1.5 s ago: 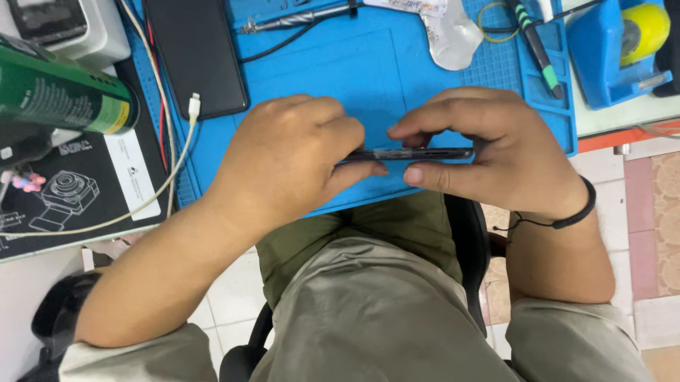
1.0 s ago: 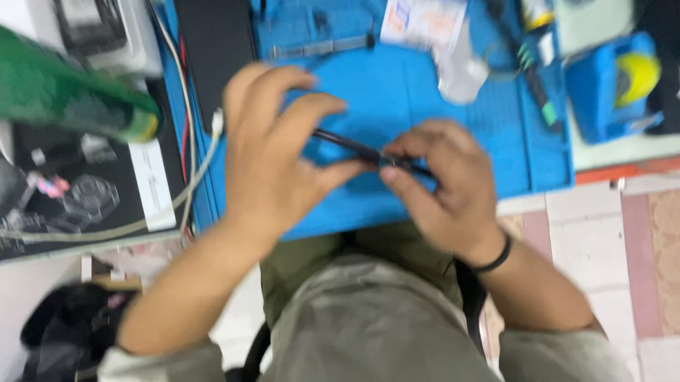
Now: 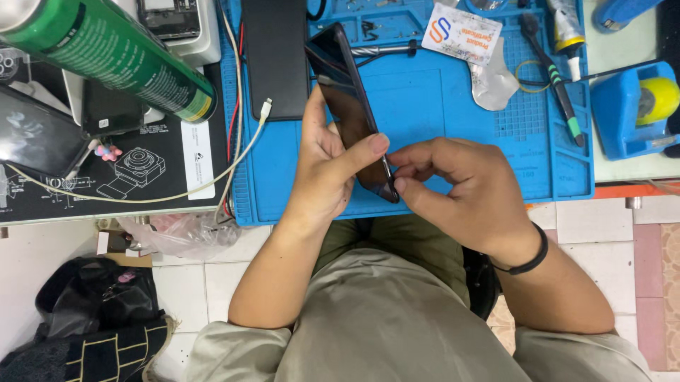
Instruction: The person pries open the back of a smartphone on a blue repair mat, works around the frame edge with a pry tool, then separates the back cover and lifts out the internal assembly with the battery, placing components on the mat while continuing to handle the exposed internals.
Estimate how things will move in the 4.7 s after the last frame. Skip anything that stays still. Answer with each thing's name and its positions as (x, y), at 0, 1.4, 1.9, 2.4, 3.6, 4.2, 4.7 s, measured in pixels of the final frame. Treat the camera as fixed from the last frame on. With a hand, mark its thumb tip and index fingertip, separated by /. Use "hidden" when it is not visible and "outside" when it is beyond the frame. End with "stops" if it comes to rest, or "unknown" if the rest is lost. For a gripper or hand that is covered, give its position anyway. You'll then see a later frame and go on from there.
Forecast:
black smartphone: (352, 111) (371, 115) (378, 111) (381, 118) (393, 118) (394, 113) (396, 107)
left hand: (382, 146)/(342, 71) (412, 148)/(367, 79) (415, 151)/(369, 79) (408, 145)/(373, 78) (407, 144)/(381, 78) (417, 151)/(377, 56) (415, 149)/(378, 46)
right hand: (404, 184)/(398, 161) (409, 181)/(411, 165) (409, 182)/(413, 166) (409, 185)/(414, 150) (424, 153)/(446, 84) (451, 125)/(454, 101) (449, 138)/(449, 103)

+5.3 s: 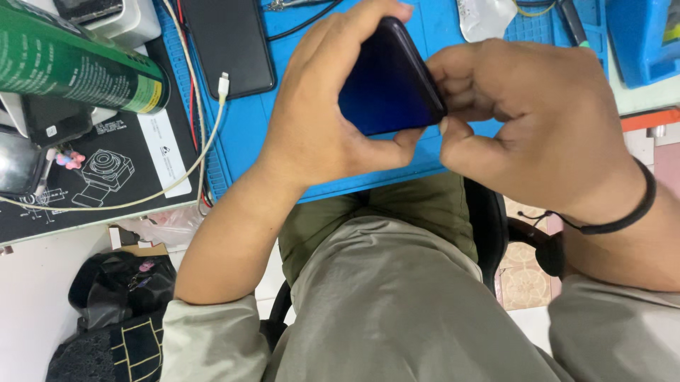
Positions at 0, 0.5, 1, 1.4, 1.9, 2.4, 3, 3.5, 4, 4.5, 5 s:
black smartphone: (388, 85) (399, 90) (388, 68) (391, 72) (386, 76) (368, 64) (330, 70) (338, 66) (351, 69) (358, 84) (368, 83)
left hand: (405, 128)/(391, 21) (409, 136)/outside (402, 133)/(339, 22) (410, 145)/(393, 81) (411, 145)/(392, 84) (358, 98)/(322, 57) (362, 53)/(321, 37) (389, 85)/(317, 26) (400, 100)/(326, 13) (396, 93)/(335, 21) (404, 98)/(344, 21)
right hand: (450, 115)/(440, 72) (455, 125)/(414, 42) (454, 125)/(457, 18) (431, 143)/(450, 44) (442, 117)/(444, 50) (449, 112)/(465, 78) (402, 130)/(402, 96) (405, 151)/(398, 121) (399, 158)/(397, 134) (395, 162)/(391, 121) (402, 143)/(406, 120)

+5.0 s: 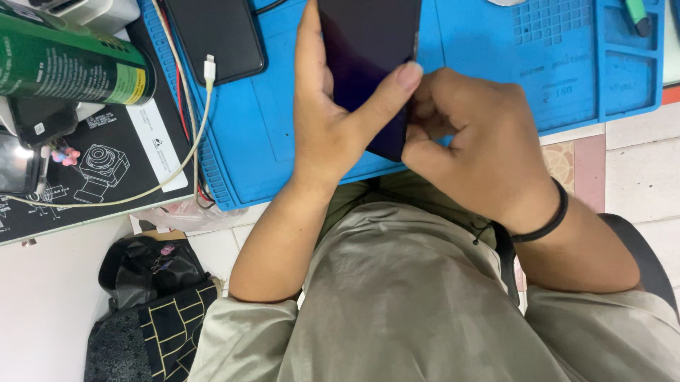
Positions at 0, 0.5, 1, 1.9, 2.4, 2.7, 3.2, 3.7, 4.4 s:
black smartphone: (370, 62) (370, 52) (333, 45) (341, 33) (343, 48) (340, 44) (367, 41) (385, 35) (386, 41)
left hand: (411, 78)/outside (397, 64)/outside (382, 61)/outside (402, 96)/outside (377, 119)/outside (384, 140)/outside (398, 144)/outside (400, 140)/outside (402, 151)/outside
right hand: (410, 129)/(414, 103) (413, 107)/(415, 83) (399, 149)/(392, 98) (416, 134)/(409, 87) (397, 146)/(397, 102) (408, 135)/(410, 87) (421, 71)/(430, 35) (446, 67)/outside (444, 72)/outside

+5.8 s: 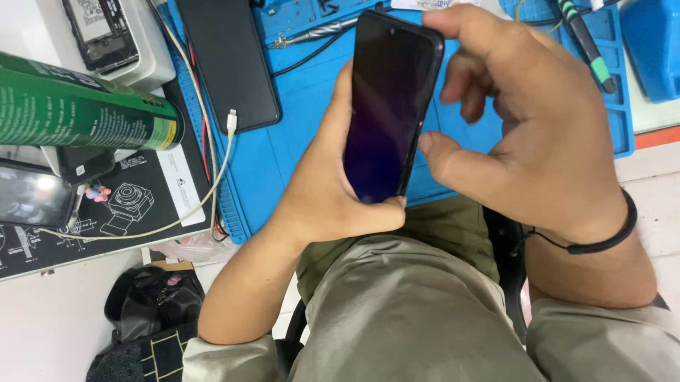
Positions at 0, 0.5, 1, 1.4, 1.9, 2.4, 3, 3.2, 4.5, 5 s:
black smartphone: (389, 106) (395, 104) (396, 103) (403, 100) (403, 87) (365, 110) (360, 120) (360, 122) (369, 126) (375, 121)
left hand: (397, 202)/(361, 55) (397, 191)/(343, 41) (396, 183)/(336, 46) (396, 184)/(341, 44) (381, 171)/(344, 20) (340, 186)/(363, 53) (286, 152)/(390, 121) (284, 152)/(393, 124) (300, 140)/(387, 120) (310, 130)/(389, 122)
right hand: (431, 142)/(436, 23) (433, 137)/(455, 38) (445, 124)/(455, 50) (479, 116)/(478, 68) (480, 75)/(483, 55) (458, 84)/(466, 43) (426, 128)/(430, 97) (438, 123)/(444, 95) (435, 134)/(451, 82) (439, 139)/(459, 75)

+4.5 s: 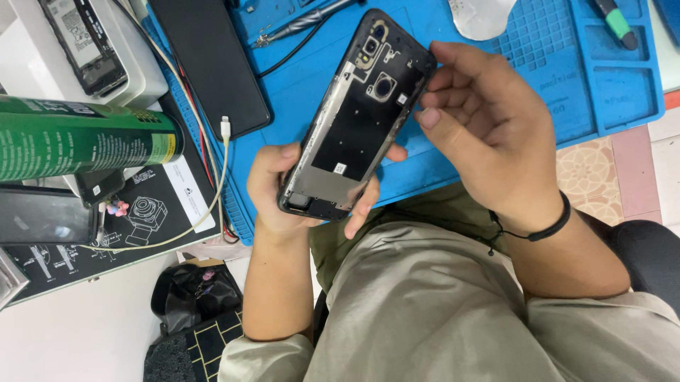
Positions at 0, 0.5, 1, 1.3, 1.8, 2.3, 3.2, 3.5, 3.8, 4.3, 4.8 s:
black smartphone: (357, 119) (362, 112) (358, 110) (354, 116) (335, 100) (339, 102) (333, 104) (333, 99) (350, 90) (374, 97) (386, 108)
left hand: (286, 142)/(377, 109) (295, 131)/(379, 111) (293, 140)/(364, 100) (298, 154)/(346, 81) (353, 158)/(310, 76) (357, 157)/(312, 75) (356, 155)/(302, 76) (364, 155)/(306, 74) (367, 157)/(328, 74) (377, 168)/(383, 95) (381, 174)/(398, 121)
right hand: (427, 118)/(440, 60) (432, 124)/(447, 52) (417, 137)/(433, 49) (414, 148)/(418, 63) (375, 220)/(370, 116) (382, 205)/(374, 114) (382, 197)/(375, 120) (379, 196)/(371, 120) (421, 118)/(415, 57) (434, 66)/(430, 23) (456, 93)/(453, 70)

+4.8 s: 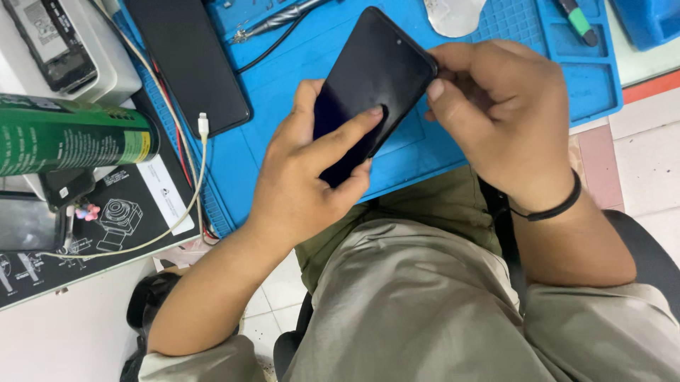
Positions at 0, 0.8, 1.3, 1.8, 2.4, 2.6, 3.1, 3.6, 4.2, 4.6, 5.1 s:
black smartphone: (367, 101) (382, 106) (384, 118) (370, 118) (368, 128) (366, 127) (365, 127) (358, 90) (360, 105) (357, 117) (357, 126)
left hand: (363, 168)/(379, 114) (362, 169)/(380, 139) (356, 175)/(374, 144) (355, 148)/(358, 144) (355, 151)/(357, 160) (354, 151)/(356, 158) (356, 154)/(354, 160) (339, 151)/(317, 120) (339, 159)/(319, 137) (335, 156)/(331, 151) (339, 161)/(338, 156)
right hand: (434, 85)/(430, 63) (464, 108)/(452, 72) (470, 122)/(432, 56) (464, 90)/(455, 71) (472, 101)/(449, 89) (467, 104)/(444, 87) (455, 102)/(455, 94) (465, 20)/(448, 13) (452, 107)/(436, 75) (444, 94)/(418, 63) (444, 89)/(426, 72)

